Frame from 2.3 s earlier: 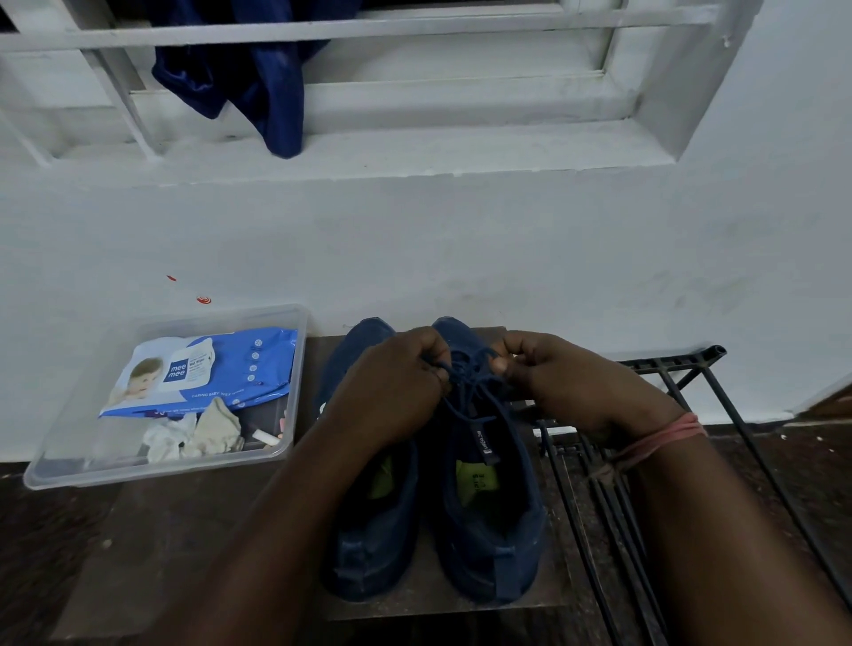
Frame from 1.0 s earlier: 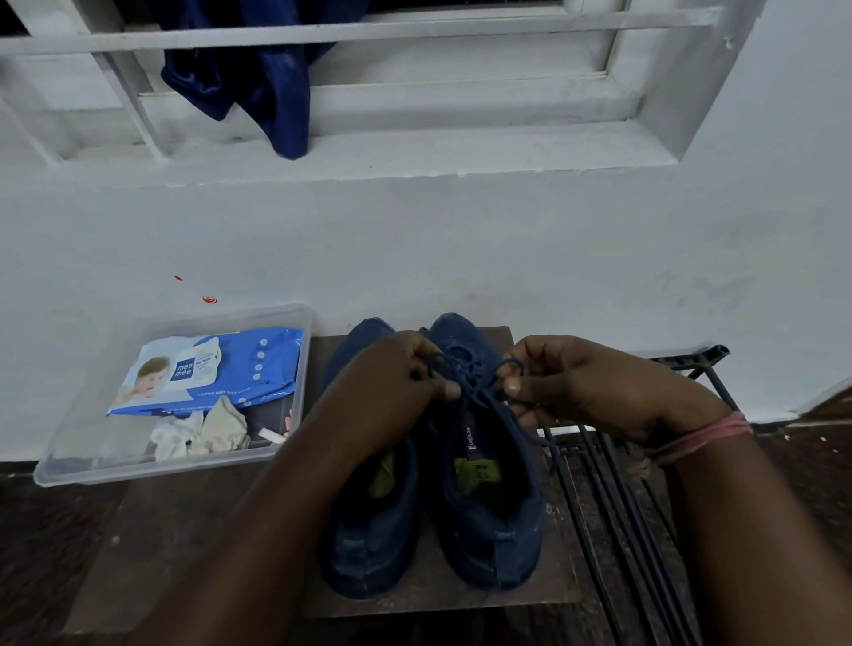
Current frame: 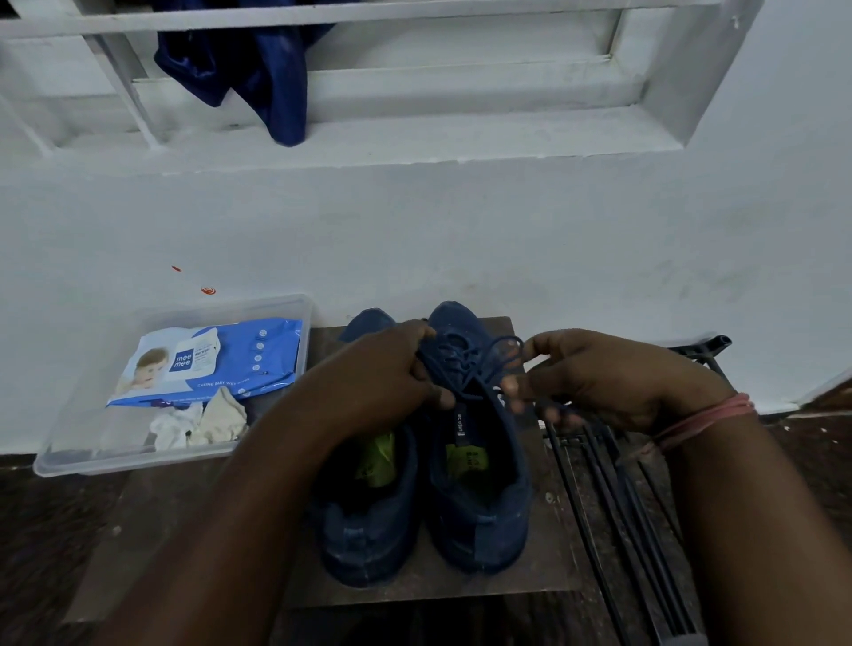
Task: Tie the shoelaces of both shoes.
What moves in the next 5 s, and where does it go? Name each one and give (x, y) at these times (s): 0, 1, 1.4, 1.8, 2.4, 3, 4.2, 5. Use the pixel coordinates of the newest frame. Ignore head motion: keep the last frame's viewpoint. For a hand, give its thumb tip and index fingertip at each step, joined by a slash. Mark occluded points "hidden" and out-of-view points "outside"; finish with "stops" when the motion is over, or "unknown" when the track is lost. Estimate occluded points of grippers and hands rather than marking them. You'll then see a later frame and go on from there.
left hand: (455, 398)/(444, 330) (458, 411)/(433, 415) (430, 368)/(413, 385) (424, 365)/(401, 391) (470, 231)/(495, 275) (420, 291)/(411, 320) (445, 298)/(437, 308) (457, 299)/(443, 307)
right hand: (505, 390)/(502, 382) (507, 383)/(522, 407) (522, 383)/(530, 413) (529, 383)/(553, 416) (470, 346)/(458, 318) (523, 251)/(504, 253) (481, 332)/(474, 318) (502, 295)/(507, 322)

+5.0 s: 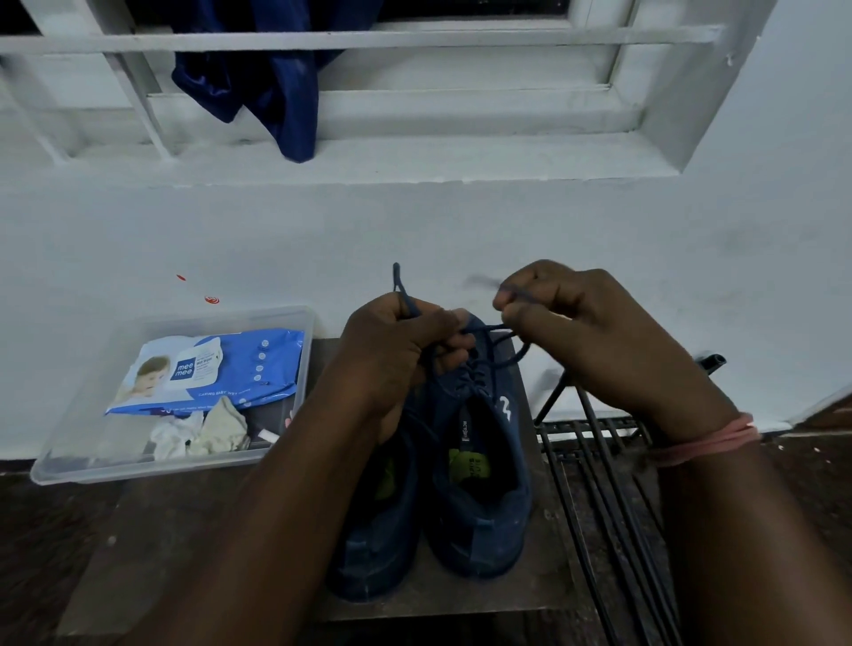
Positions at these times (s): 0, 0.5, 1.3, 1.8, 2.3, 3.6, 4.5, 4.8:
left hand: (460, 316)/(445, 322) (440, 331)/(422, 337) (452, 386)/(441, 393) (450, 318)/(433, 362) (417, 306)/(427, 335) (472, 352)/(463, 349) (447, 326)/(447, 335) (448, 325)/(448, 337)
right hand: (504, 313)/(509, 340) (590, 264)/(610, 294) (498, 406)/(502, 411) (518, 325)/(527, 361) (509, 334)/(497, 344) (484, 337)/(480, 341) (482, 375)/(456, 342) (473, 368)/(451, 338)

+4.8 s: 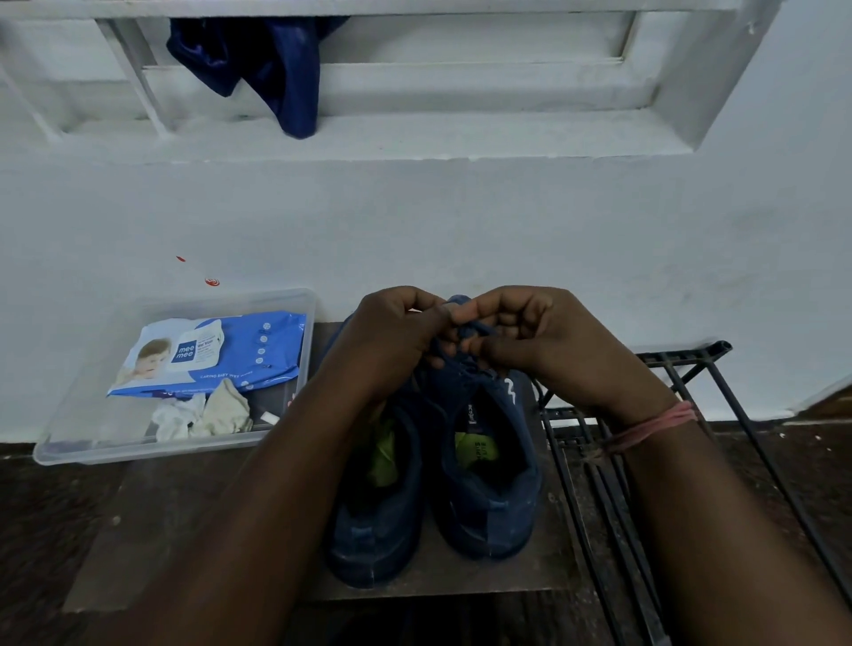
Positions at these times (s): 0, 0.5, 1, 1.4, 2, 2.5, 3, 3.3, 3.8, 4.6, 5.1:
navy blue sneaker: (483, 429) (476, 428) (485, 431) (493, 474) (483, 513) (372, 628) stops
navy blue sneaker: (375, 456) (375, 456) (375, 456) (375, 456) (362, 478) (351, 536) (354, 532) (359, 524) (341, 561) (350, 529) (333, 545)
left hand: (454, 307)/(453, 319) (436, 325)/(427, 339) (392, 324)/(387, 339) (428, 320)/(408, 314) (336, 467)/(305, 393) (342, 476)/(348, 422) (320, 434)/(326, 427) (335, 471)/(340, 416) (343, 466)/(346, 410) (247, 391)/(261, 394) (283, 437)/(306, 488)
right hand: (479, 350)/(457, 320) (514, 344)/(514, 337) (570, 402)/(579, 404) (508, 406)/(536, 387) (485, 396)/(537, 362) (390, 474)/(404, 416) (392, 514)/(429, 493) (409, 492)/(434, 504) (443, 317)/(399, 380) (459, 297)/(422, 363) (328, 499)/(323, 498)

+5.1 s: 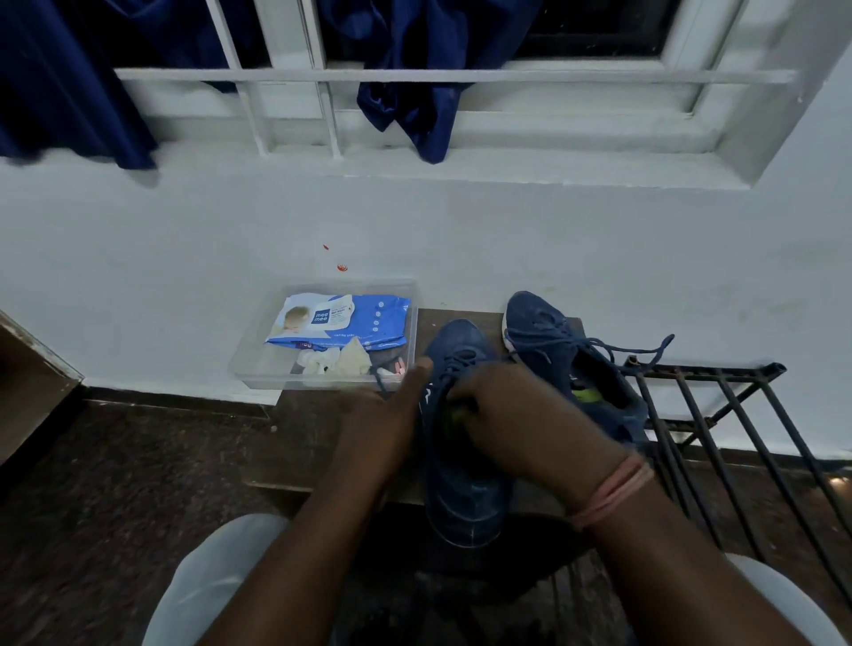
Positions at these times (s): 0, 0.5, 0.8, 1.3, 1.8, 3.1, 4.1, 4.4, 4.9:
navy blue sneaker: (462, 432) (460, 419) (459, 416) (461, 422) (470, 429) (479, 434) (483, 430) stops
left hand: (430, 359)/(431, 406) (433, 388)/(412, 382) (433, 388)/(414, 388) (431, 381)/(422, 388) (437, 391)/(425, 375) (442, 358)/(458, 355) (454, 363)/(466, 362) (461, 358)/(470, 363) (459, 367)/(468, 363)
right hand: (457, 405)/(447, 410) (442, 465)/(441, 449) (442, 453)/(441, 430) (457, 443)/(454, 423) (481, 376)/(484, 358) (491, 338)/(494, 350) (505, 356)/(493, 365) (508, 357)/(492, 365) (511, 361)/(499, 366)

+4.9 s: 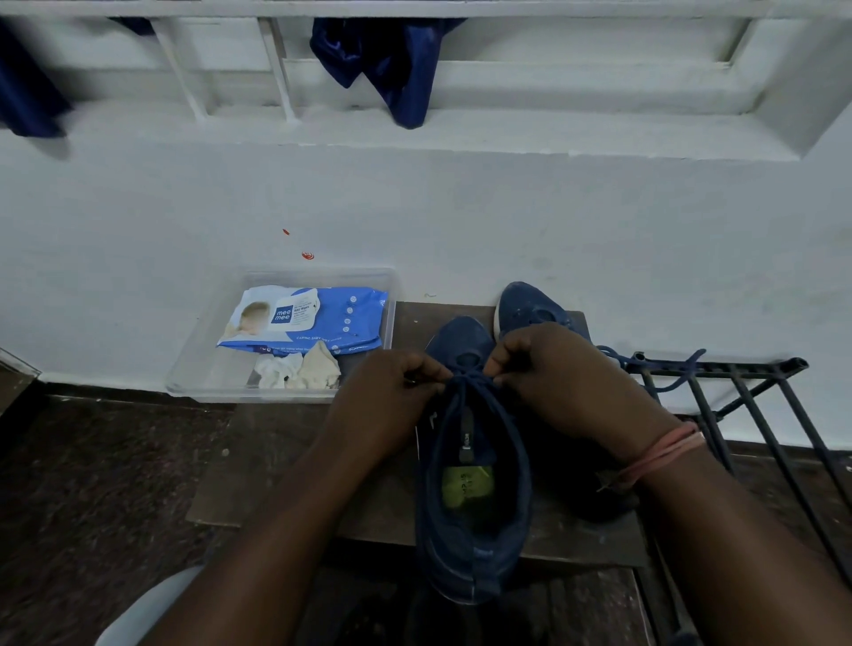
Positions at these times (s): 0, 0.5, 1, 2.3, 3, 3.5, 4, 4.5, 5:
navy blue sneaker: (471, 457) (472, 457) (471, 447) (468, 442) (465, 438) (461, 443) (472, 474) (470, 458) (465, 440)
left hand: (442, 383)/(453, 379) (444, 384)/(461, 377) (450, 362)/(459, 365) (437, 379)/(445, 373) (434, 379)/(424, 371) (355, 346)/(356, 350) (437, 263)/(458, 253) (472, 363)/(481, 357) (442, 307)/(454, 318)
right hand: (504, 377)/(490, 385) (497, 378)/(492, 398) (505, 359)/(489, 365) (500, 378)/(499, 386) (504, 383)/(503, 374) (592, 352)/(591, 356) (497, 335)/(485, 309) (490, 327)/(474, 337) (514, 260)/(494, 252)

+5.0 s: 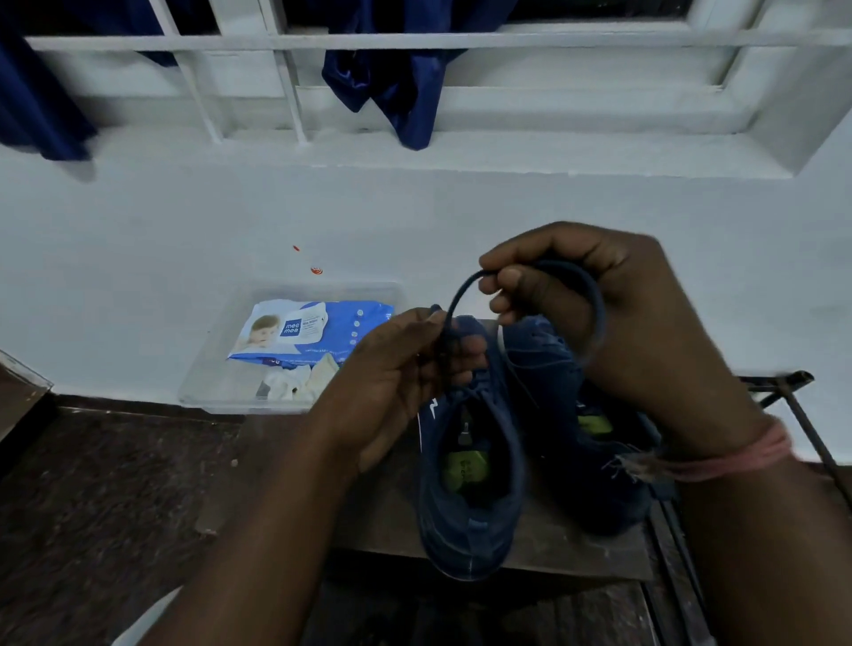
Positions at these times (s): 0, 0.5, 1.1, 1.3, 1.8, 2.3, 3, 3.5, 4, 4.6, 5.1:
left hand: (446, 320)/(458, 330) (435, 325)/(426, 324) (443, 339)/(431, 349) (449, 341)/(438, 350) (398, 367)/(370, 373) (450, 391)/(448, 353) (438, 356)/(424, 389) (423, 306)/(432, 334) (385, 315)/(401, 323) (475, 375)/(450, 353) (458, 346)/(459, 357)
right hand: (515, 275)/(495, 268) (484, 365)/(459, 377) (474, 362)/(478, 351) (462, 338)/(477, 347) (614, 326)/(618, 337) (475, 406)/(497, 403) (493, 364)/(520, 400) (497, 312)/(492, 338) (492, 336)/(493, 367) (487, 361)/(468, 362) (471, 352)/(468, 353)

